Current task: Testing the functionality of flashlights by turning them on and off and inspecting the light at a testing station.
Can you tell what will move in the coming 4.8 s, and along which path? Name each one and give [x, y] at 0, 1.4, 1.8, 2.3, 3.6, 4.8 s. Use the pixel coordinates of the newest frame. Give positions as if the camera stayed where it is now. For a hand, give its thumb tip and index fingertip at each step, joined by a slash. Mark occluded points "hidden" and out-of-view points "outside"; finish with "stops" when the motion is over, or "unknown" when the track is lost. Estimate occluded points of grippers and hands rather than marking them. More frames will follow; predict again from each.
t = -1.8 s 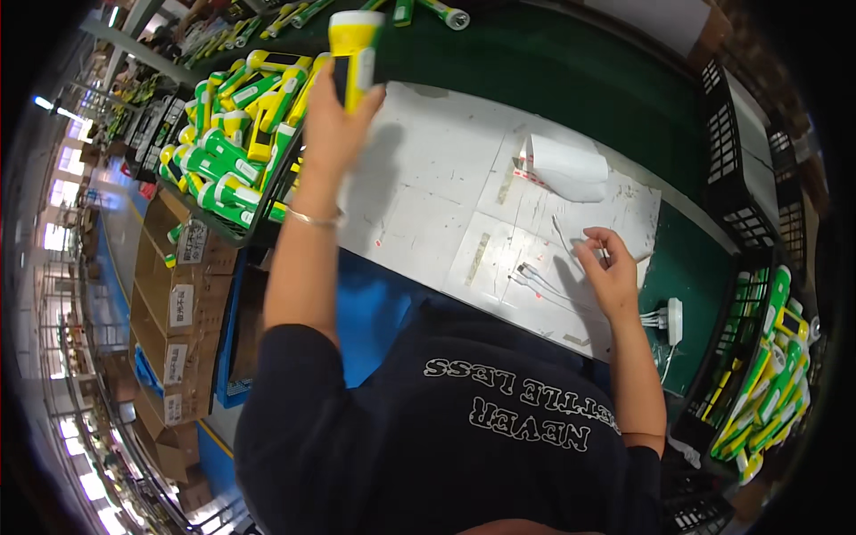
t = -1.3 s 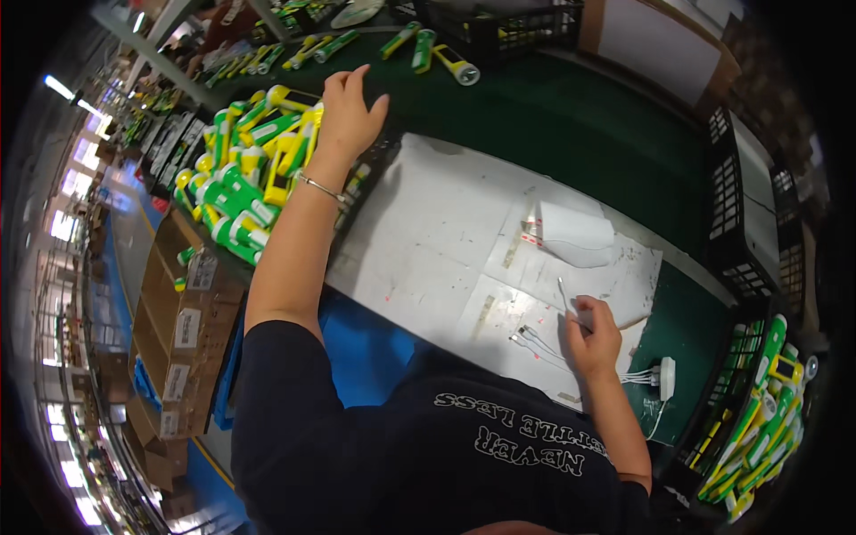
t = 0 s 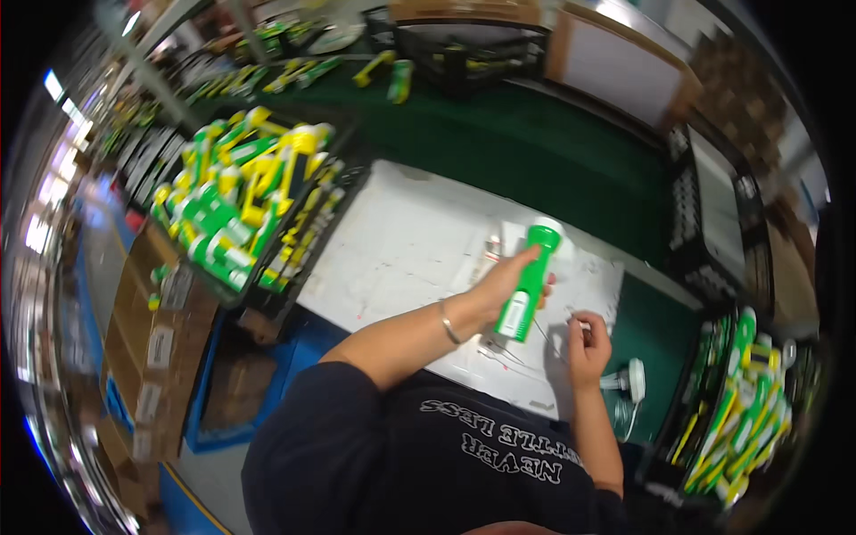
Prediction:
green and yellow flashlight: [530, 280] [524, 306] [531, 323] [494, 327] [528, 299] hidden
white charging cable: [572, 318] [553, 313] hidden hidden [540, 313] [523, 324]
thin metal tool: hidden hidden [590, 325] hidden [554, 309] [558, 327]
left hand: [535, 244]/[547, 257] [542, 283]/[543, 287] [526, 346]/[538, 310] [482, 354]/[493, 321] [518, 326]/[524, 281] [279, 171]/[252, 150]
right hand: [568, 323]/[570, 317] [536, 321]/[555, 338] [561, 334]/[579, 297] [534, 346]/[547, 301] [540, 316]/[535, 322] [542, 322]/[544, 317]

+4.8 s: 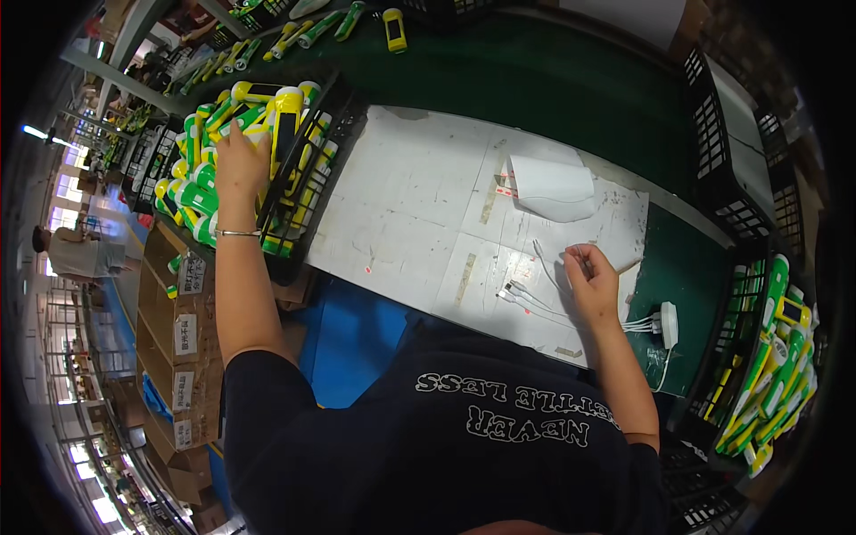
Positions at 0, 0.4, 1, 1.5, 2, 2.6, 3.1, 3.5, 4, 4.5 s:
green and yellow flashlight: [395, 29] [398, 30] [454, 89] [533, 234] [544, 244] [569, 272] [549, 298] [549, 296] [550, 301] [557, 246]
white charging cable: [546, 262] [543, 270] [544, 265] [558, 268] [576, 282] [583, 301] [588, 316] [588, 316] [588, 316] hidden
thin metal tool: [583, 265] [578, 290] [577, 280] [586, 271] hidden hidden hidden hidden hidden hidden
left hand: [267, 134]/[237, 120] [414, 60]/[403, 38] [424, 72]/[450, 69] [540, 193]/[559, 207] [556, 201]/[573, 219] [581, 299]/[599, 253] [574, 226]/[594, 217] [593, 240]/[594, 230] [587, 234]/[593, 239] [565, 215]/[573, 226]
right hand: [565, 260]/[567, 255] [560, 280]/[562, 276] [564, 273]/[566, 270] [569, 265]/[571, 261] [588, 281]/[587, 278] [531, 328]/[545, 296] [511, 348]/[503, 346] [508, 332]/[505, 342] [517, 333]/[511, 340] [598, 295]/[570, 307]

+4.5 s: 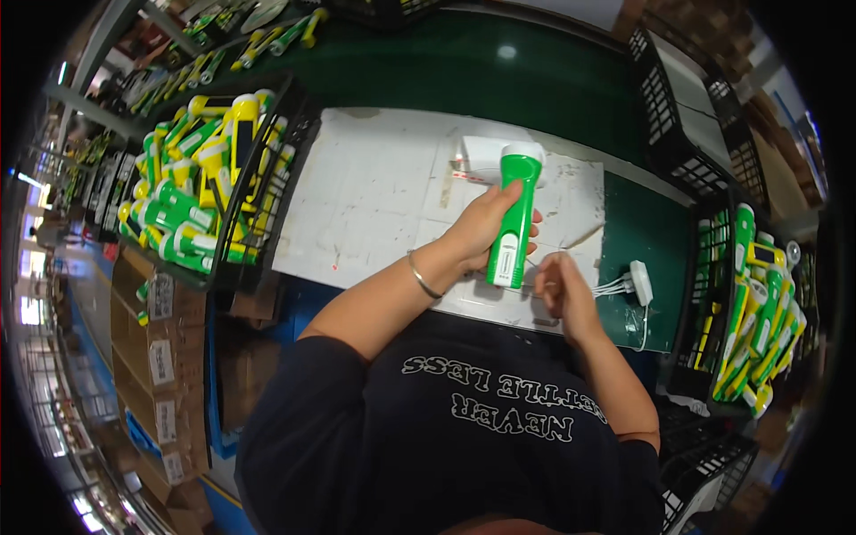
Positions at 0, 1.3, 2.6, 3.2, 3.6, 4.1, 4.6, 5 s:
green and yellow flashlight: [514, 217] [484, 192] [476, 223] [495, 202] [508, 197] [512, 219] [516, 256] [529, 220]
white charging cable: hidden [511, 222] [526, 241] [522, 216] [525, 212] [527, 221] stops
left hand: [516, 183]/[526, 195] [480, 157]/[502, 180] [461, 261]/[468, 220] [492, 244]/[484, 189] [491, 236]/[494, 178] [493, 255]/[493, 201] [498, 290]/[505, 247] [517, 250]/[524, 196]
right hand: [561, 255]/[536, 272] [480, 254]/[520, 253] [520, 235]/[520, 194] [521, 218]/[522, 220] [524, 216]/[525, 219] [558, 191]/[553, 190] [556, 209]/[547, 213] [564, 183]/[557, 198]

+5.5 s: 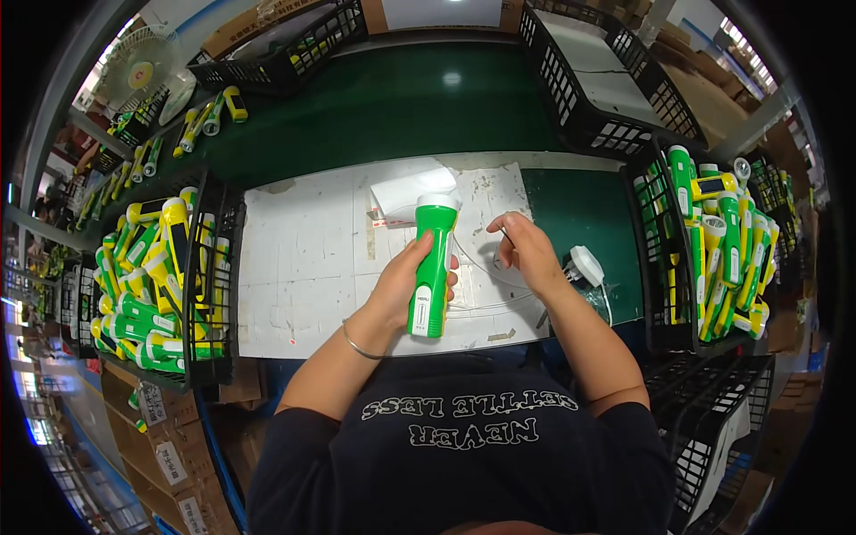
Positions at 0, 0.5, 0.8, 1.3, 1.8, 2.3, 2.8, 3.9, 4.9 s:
green and yellow flashlight: [432, 266] [405, 266] [187, 252] hidden hidden hidden hidden hidden hidden
green and yellow flashlight: [235, 103] [235, 103] [235, 103] [235, 103] [241, 105] [259, 118] [324, 179] [440, 263] [430, 244]
left hand: [426, 234]/[443, 243] [387, 246]/[421, 244] [194, 255]/[188, 227] [159, 246]/[119, 234] [274, 128]/[257, 110] [256, 130]/[255, 140] [328, 186]/[349, 162] [430, 228]/[455, 248] [406, 207]/[432, 210]
right hand: [508, 219]/[489, 232] [502, 228]/[486, 239] [491, 235]/[480, 246] [456, 264]/[457, 263] [447, 306]/[451, 294] [449, 302]/[455, 296] [445, 288]/[450, 284] [490, 273]/[486, 274] [430, 281]/[459, 272]

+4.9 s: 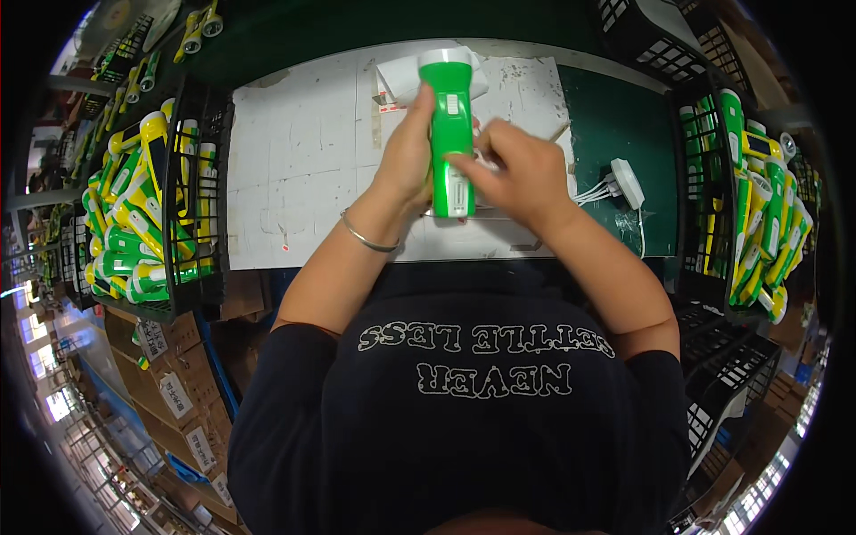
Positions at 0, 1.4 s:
green and yellow flashlight: [451, 132] [437, 145]
left hand: [423, 87]/[454, 95] [450, 175]/[437, 133]
right hand: [449, 175]/[485, 168] [474, 129]/[490, 120]

